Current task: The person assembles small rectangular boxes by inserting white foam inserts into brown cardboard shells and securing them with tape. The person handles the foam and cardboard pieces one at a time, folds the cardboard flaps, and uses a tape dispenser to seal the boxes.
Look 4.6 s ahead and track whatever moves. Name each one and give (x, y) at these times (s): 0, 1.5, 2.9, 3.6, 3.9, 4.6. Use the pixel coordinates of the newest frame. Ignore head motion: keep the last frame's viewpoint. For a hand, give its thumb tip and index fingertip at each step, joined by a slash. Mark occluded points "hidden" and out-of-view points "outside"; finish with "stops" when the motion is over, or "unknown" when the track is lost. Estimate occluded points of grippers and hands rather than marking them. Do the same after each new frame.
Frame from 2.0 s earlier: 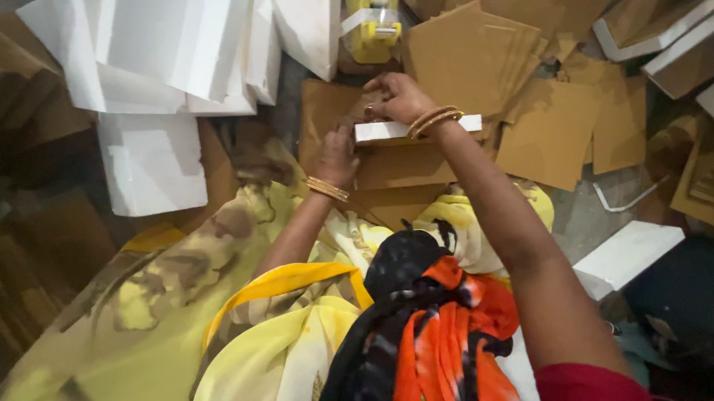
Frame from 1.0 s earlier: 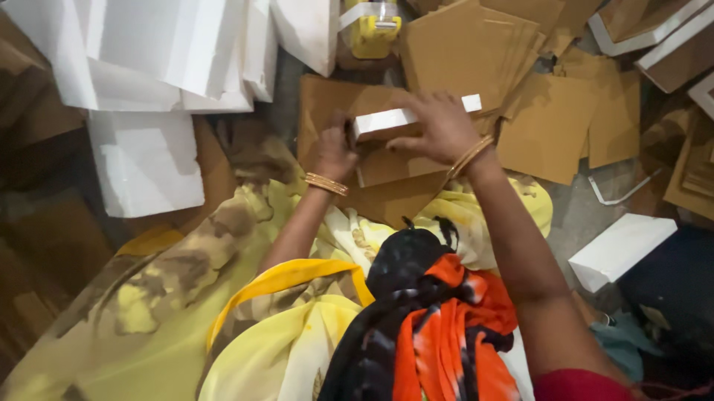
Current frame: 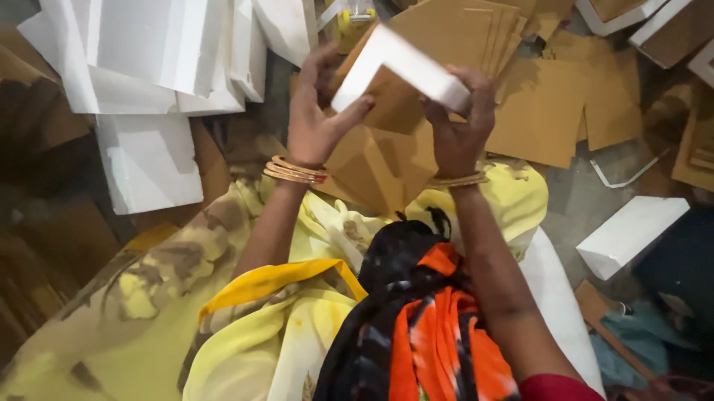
white foam corner piece clad in cardboard: (396, 78) (352, 109) (355, 120) (365, 139) (376, 132) (383, 134)
left hand: (369, 106)/(335, 52) (344, 104)/(342, 77) (343, 114)/(347, 85) (358, 131)/(369, 106) (331, 125)/(342, 99) (331, 134)/(337, 103)
right hand: (422, 101)/(450, 79) (388, 119)/(386, 116) (374, 73)/(382, 11) (410, 103)/(411, 77) (414, 136)/(408, 105) (376, 40)/(377, 43)

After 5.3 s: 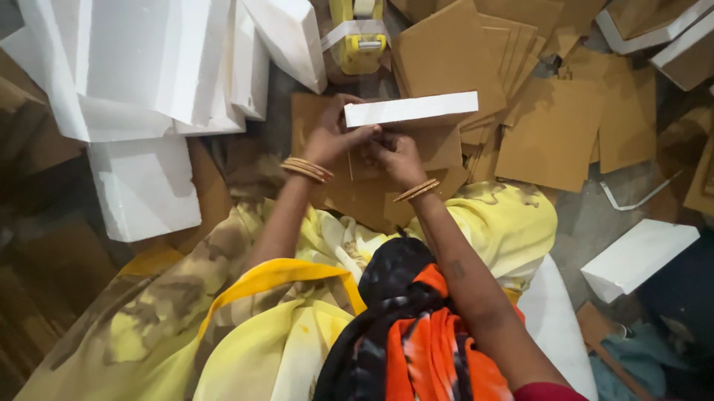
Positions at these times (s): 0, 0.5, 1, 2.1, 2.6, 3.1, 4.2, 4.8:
white foam corner piece clad in cardboard: (408, 125) (413, 132) (412, 139) (419, 162) (416, 144) (374, 137) hidden hidden
left hand: (373, 131)/(363, 106) (376, 142)/(370, 111) (365, 148)/(371, 110) (380, 162)/(385, 139) (379, 156)/(365, 137) (342, 138)/(343, 123) (180, 78)/(128, 46) (175, 94)/(122, 41)
right hand: (370, 149)/(365, 144) (401, 108)/(411, 86) (387, 93)/(401, 40) (384, 122)/(383, 99) (449, 136)/(480, 96) (400, 150)/(423, 101) (412, 110)/(418, 95) (450, 111)/(471, 104)

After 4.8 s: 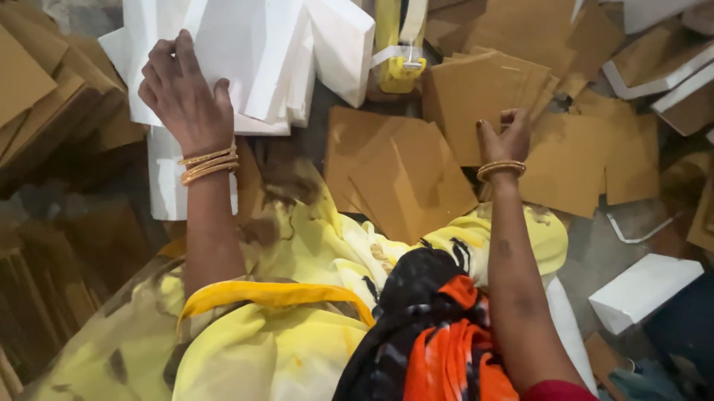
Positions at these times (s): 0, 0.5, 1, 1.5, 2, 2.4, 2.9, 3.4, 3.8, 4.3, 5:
white L-shaped foam piece: (240, 58) (232, 79) (400, 185) (404, 192) (386, 194) (356, 180) (356, 177) (369, 162) (373, 160) (384, 132) (390, 128)
brown cardboard sheet: (474, 100) (507, 104) (493, 122) (493, 122) (493, 122) (493, 122) (493, 122) (493, 122) (493, 122) (493, 122) (522, 98)
brown cardboard sheet: (413, 184) (413, 184) (424, 135) (416, 131) (386, 134) (389, 192) stops
left hand: (224, 87)/(184, 36) (190, 81)/(174, 53) (370, 168)/(381, 149) (366, 176)/(381, 165) (360, 169)/(365, 164) (334, 150)/(340, 136) (334, 158)/(332, 126) (337, 155)/(331, 127) (345, 135)/(347, 125) (369, 129)/(365, 100) (379, 128)/(372, 104)
right hand: (484, 123)/(507, 118) (523, 118)/(548, 103) (455, 175)/(469, 159) (456, 139)/(474, 124) (409, 144)/(412, 122) (358, 158)/(363, 139) (366, 159)/(367, 139) (394, 143)/(396, 128) (402, 147)/(405, 129) (413, 122)/(418, 102) (521, 115)/(568, 104)

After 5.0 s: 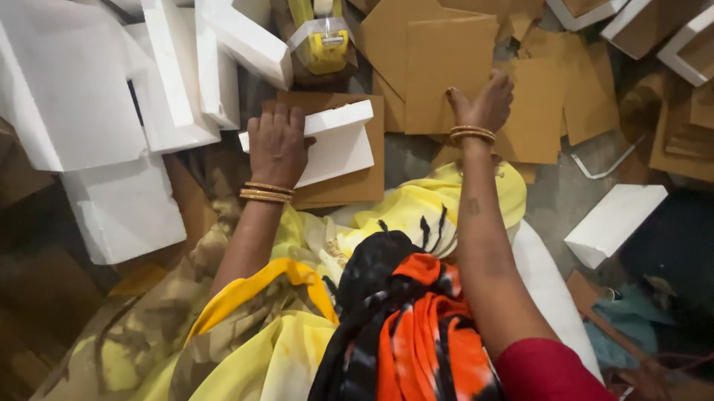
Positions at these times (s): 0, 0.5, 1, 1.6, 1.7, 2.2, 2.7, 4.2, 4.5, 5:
white L-shaped foam piece: (324, 139) (322, 145) (312, 144) (310, 141) (311, 140) (283, 156) (283, 163) (282, 151) stops
brown cardboard sheet: (448, 76) (407, 88) (313, 190) (320, 181) (322, 181) (310, 189) (318, 186) (320, 178) stops
left hand: (313, 140)/(298, 119) (309, 144)/(297, 122) (314, 150)/(294, 131) (312, 160)/(293, 131) (309, 157)/(295, 131) (268, 151)/(269, 148) (257, 173)/(258, 169) (266, 167)/(265, 158) stops
right hand: (450, 94)/(490, 75) (452, 123)/(460, 113) (326, 163)/(319, 155) (346, 149)/(368, 102) (341, 151)/(365, 97) (309, 169)/(311, 138) (308, 167)/(315, 137) (295, 158)/(303, 130) (298, 158)/(305, 132) (301, 161)/(307, 135)

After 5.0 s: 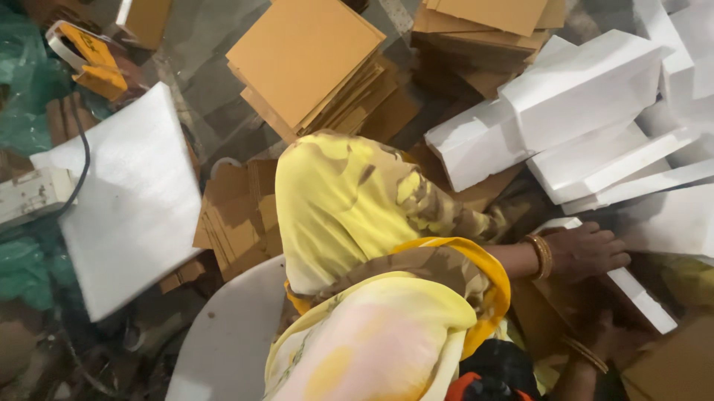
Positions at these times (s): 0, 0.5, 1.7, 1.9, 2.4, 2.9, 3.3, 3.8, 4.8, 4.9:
white L-shaped foam piece: (617, 275) (618, 282) (631, 293) (653, 345) (644, 288) (660, 297) (660, 300) (661, 303) (645, 325) (647, 322)
brown cardboard sheet: (575, 303) (574, 308) (584, 317) (594, 362) (607, 324) (617, 327) (629, 336) (630, 333) (572, 321) (572, 317)
brown cardboard sheet: outside outside outside outside outside outside outside outside (594, 300) (596, 295)
left hand: (601, 267)/(615, 263) (602, 273)/(619, 270) (617, 273)/(630, 271) (611, 271)/(630, 269) (606, 279)/(645, 272) (633, 280)/(652, 279) (642, 281)/(654, 280) (642, 285)/(655, 283) (618, 317)/(653, 308) (622, 322)/(650, 307)
right hand: (608, 297)/(646, 300) (611, 301)/(647, 303) (648, 375)/(691, 380) outside outside outside outside outside (631, 364)/(630, 356) (639, 355)/(641, 344)

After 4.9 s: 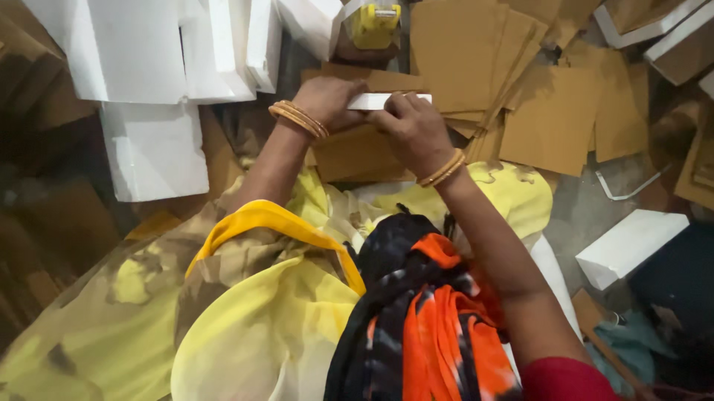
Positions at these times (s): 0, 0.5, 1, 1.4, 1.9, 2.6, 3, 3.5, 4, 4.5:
white L-shaped foam piece: (366, 102) (366, 103) (367, 100) (373, 104) (369, 96) (343, 93) (356, 94) (357, 81) (363, 79) (365, 82)
brown cardboard sheet: (355, 154) (357, 159) (368, 154) (374, 153) (367, 141) (349, 136) (372, 136) (370, 130) (375, 130) (382, 128)
brown cardboard sheet: (364, 120) (375, 121) (387, 115) (399, 112) (382, 106) (360, 104) (377, 96) (377, 85) (388, 77) (390, 74)
brown cardboard sheet: hidden hidden (515, 105) (580, 60) stops
left hand: (367, 119)/(361, 92) (373, 142)/(359, 88) (373, 116)/(360, 86) (356, 120)/(359, 91) (336, 109)/(344, 81) (320, 105)/(320, 80) (344, 96)/(348, 83) (347, 90)/(349, 74) (353, 97)/(355, 73) (354, 98)/(358, 76)
right hand: (384, 124)/(374, 118) (388, 129)/(374, 103) (562, 137)/(564, 121) (409, 135)/(431, 78) (407, 114)/(417, 89) (389, 113)/(400, 86) (430, 38)/(422, 27) (402, 88)/(403, 88) (405, 102)/(418, 94) (417, 48)/(430, 6)

